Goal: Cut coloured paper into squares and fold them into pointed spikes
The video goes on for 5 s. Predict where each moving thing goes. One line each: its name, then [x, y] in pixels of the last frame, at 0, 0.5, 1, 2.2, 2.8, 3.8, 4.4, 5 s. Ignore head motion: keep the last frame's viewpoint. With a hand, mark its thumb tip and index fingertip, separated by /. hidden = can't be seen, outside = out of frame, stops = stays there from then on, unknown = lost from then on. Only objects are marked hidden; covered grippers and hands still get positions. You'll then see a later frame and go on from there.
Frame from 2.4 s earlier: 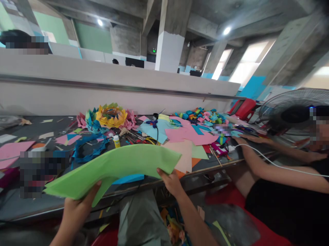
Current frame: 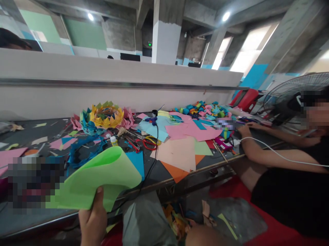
light green paper sheet: hidden [102, 179] [106, 180] [127, 166] [124, 165] stops

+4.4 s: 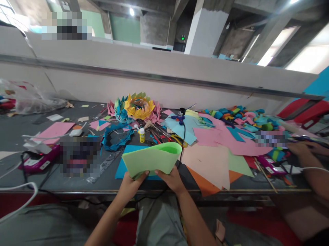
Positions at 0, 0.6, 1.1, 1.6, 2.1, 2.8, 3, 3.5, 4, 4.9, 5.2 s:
light green paper sheet: [152, 159] [151, 157] [154, 163] [144, 183] [139, 162] [140, 162] [142, 162] [141, 164] stops
left hand: [148, 172]/[149, 166] [147, 169]/[148, 165] [137, 172]/[137, 176] [130, 181]/[131, 182] [125, 155]/[126, 155] [135, 180]/[135, 158] [134, 182]/[136, 159] [135, 184]/[138, 158] [135, 183]/[137, 159] [101, 189]/[121, 163] [100, 188]/[120, 165]
right hand: [155, 171]/[154, 166] [156, 172]/[155, 163] [181, 140]/[178, 131] [159, 150]/[160, 154] [156, 147]/[155, 149] [147, 159]/[147, 159] [134, 192]/[137, 185] [165, 179]/[171, 187] [138, 187]/[138, 180] [157, 185]/[156, 182] [169, 180]/[171, 187]

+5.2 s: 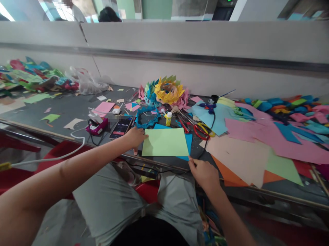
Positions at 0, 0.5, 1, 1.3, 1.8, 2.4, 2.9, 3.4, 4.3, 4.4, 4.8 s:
light green paper sheet: [165, 143] [167, 143] [176, 133] [186, 124] [180, 144] [187, 142] [187, 146] [174, 152] [170, 150] [169, 142] [173, 167]
left hand: [134, 153]/[148, 139] [169, 141]/[167, 128] [167, 127]/[169, 124] [163, 131]/[163, 127] [169, 148]/[167, 141] [171, 150]/[172, 145] [170, 154]/[172, 152] [168, 150]/[168, 150] [164, 150]/[165, 152] [160, 144]/[160, 142] [163, 146]/[165, 147]
right hand: [190, 159]/[190, 166] [190, 157]/[188, 162] [191, 149]/[202, 137] [207, 155]/[191, 131] [181, 150]/[180, 146] [180, 150]/[179, 147] [181, 154]/[178, 150] [181, 155]/[178, 154] [182, 149]/[179, 152] [183, 139]/[182, 144] [169, 151]/[172, 153]

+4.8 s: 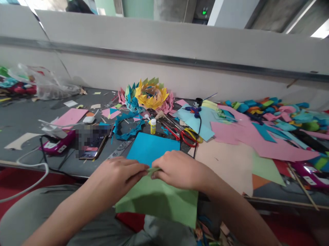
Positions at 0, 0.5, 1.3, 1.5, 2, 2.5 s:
light green paper sheet: [159, 197] [147, 207] [158, 171] [159, 174] [158, 174] [157, 172]
left hand: [144, 171]/[148, 170] [138, 182]/[140, 187] [141, 151]/[143, 147] [143, 153]/[143, 145] [143, 156]/[145, 150] [141, 155]/[146, 152]
right hand: [153, 174]/[157, 175] [178, 183]/[180, 198] [178, 149]/[177, 151] [178, 150]/[177, 152] [178, 152]/[177, 152] [176, 153]/[173, 149]

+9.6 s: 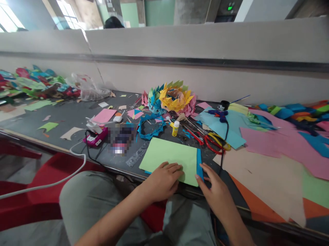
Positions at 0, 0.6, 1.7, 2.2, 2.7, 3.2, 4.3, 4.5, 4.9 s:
light green paper sheet: [171, 161] [170, 159] [178, 181] [189, 190] [177, 177] [174, 168] [250, 185] [245, 196] [206, 198]
blue paper sheet: [199, 166] [199, 166] [199, 166] [199, 166] [199, 166] [199, 166] [173, 165] [172, 161] [179, 192]
left hand: [179, 184]/[186, 176] [181, 179]/[187, 178] [171, 158]/[174, 160] [166, 161]/[169, 165] [158, 148]/[159, 148] [165, 147]/[166, 144] [164, 185]/[168, 184] [168, 182]/[165, 183] [172, 169]/[172, 178]
right hand: [198, 175]/[198, 165] [197, 177]/[196, 168] [205, 176]/[202, 166] [203, 166]/[201, 172] [207, 158]/[201, 156] [201, 154]/[197, 151] [253, 193]/[249, 190] [250, 198]/[247, 195] [216, 189]/[211, 183]

